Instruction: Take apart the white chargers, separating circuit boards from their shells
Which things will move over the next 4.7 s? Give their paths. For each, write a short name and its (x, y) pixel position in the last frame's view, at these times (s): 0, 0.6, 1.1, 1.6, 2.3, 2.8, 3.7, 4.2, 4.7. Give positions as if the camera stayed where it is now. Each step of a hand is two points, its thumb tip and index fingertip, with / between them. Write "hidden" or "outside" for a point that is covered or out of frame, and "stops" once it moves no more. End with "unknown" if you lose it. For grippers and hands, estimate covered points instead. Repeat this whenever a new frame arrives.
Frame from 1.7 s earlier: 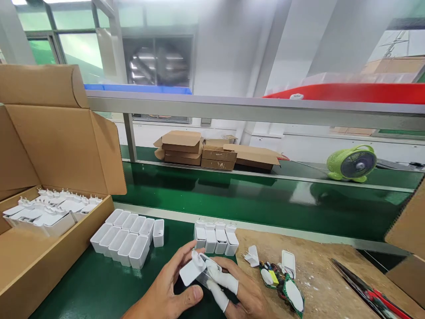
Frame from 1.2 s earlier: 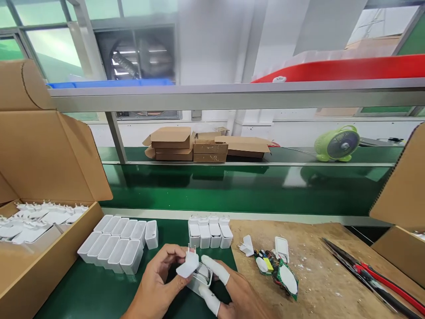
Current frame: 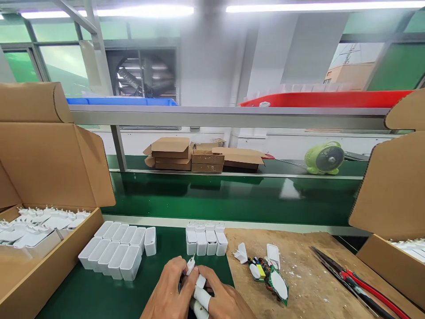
left hand: (185, 284)/(197, 268) (173, 262)/(177, 246) (172, 262)/(178, 247) (185, 279)/(188, 257) (185, 277)/(183, 259) (191, 291)/(185, 255) (190, 292)/(194, 261) (186, 293)/(195, 274) (185, 292)/(190, 281)
right hand: (212, 307)/(195, 292) (207, 290)/(189, 277) (207, 289)/(192, 281) (205, 290)/(193, 270) (201, 288)/(194, 273) (198, 286)/(191, 273) (204, 289)/(201, 267) (200, 300)/(201, 284) (196, 298)/(197, 288)

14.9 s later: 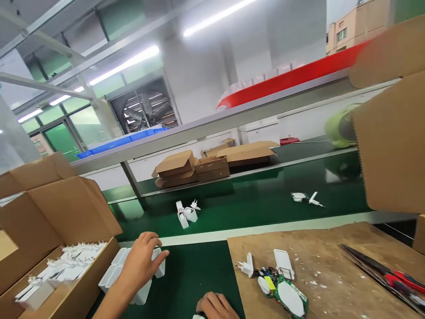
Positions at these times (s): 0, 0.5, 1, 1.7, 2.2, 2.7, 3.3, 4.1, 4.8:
white charger shell: (159, 261) (180, 262) (182, 271) (178, 264) (178, 264) (178, 264) (168, 269) (172, 270) (172, 270)
circuit board with white plug cap: (305, 198) (305, 198) (305, 198) (305, 198) (264, 205) (225, 227) (202, 276) (193, 276) (190, 275)
left hand: (168, 250)/(167, 248) (199, 277)/(197, 260) (194, 285)/(189, 250) (200, 291)/(193, 256) unknown

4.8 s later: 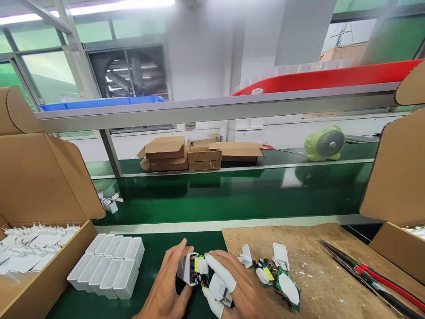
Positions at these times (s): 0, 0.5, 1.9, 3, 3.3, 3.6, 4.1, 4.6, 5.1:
white charger shell: (187, 269) (186, 269) (187, 268) (200, 282) (196, 284) (189, 283) (191, 293) (197, 292) (196, 293)
circuit board with white plug cap: (203, 271) (201, 271) (203, 269) (191, 289) (181, 281) (178, 280) (179, 285) (191, 278) (197, 283)
left hand: (184, 277)/(185, 242) (185, 277)/(185, 242) (186, 277)/(186, 243) (199, 301)/(195, 248) (198, 290)/(196, 250) (195, 298)/(196, 256) (189, 270)/(192, 262) (190, 256)/(192, 248) (195, 257)/(204, 255)
right hand: (221, 288)/(206, 253) (222, 286)/(207, 258) (221, 282)/(207, 257) (211, 294)/(207, 259) (214, 291)/(195, 273) (213, 288)/(195, 280) (215, 291)/(199, 272) (227, 310)/(201, 287) (217, 299)/(193, 280)

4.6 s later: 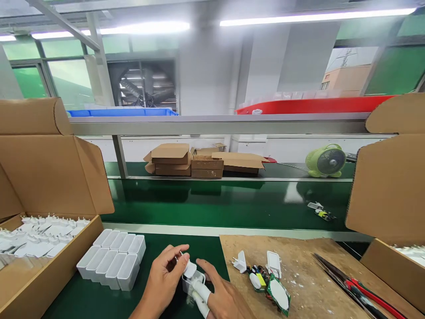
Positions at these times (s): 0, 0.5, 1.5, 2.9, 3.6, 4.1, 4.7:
white charger shell: (193, 283) (196, 280) (195, 273) (197, 271) (200, 277) (195, 271) (196, 278)
circuit board with white plug cap: (189, 269) (197, 270) (199, 256) (189, 263) (199, 260) (199, 261) (198, 263)
left hand: (188, 254)/(190, 248) (193, 254)/(201, 255) (171, 245)/(178, 242) (193, 278)/(188, 268) (198, 291)/(187, 251) (195, 286)/(183, 249) (200, 292)/(196, 256)
right hand: (218, 311)/(196, 287) (210, 297)/(189, 277) (207, 276)/(195, 263) (209, 284)/(198, 278) (204, 266)/(194, 271) (205, 264)/(191, 273) (209, 292)/(195, 273)

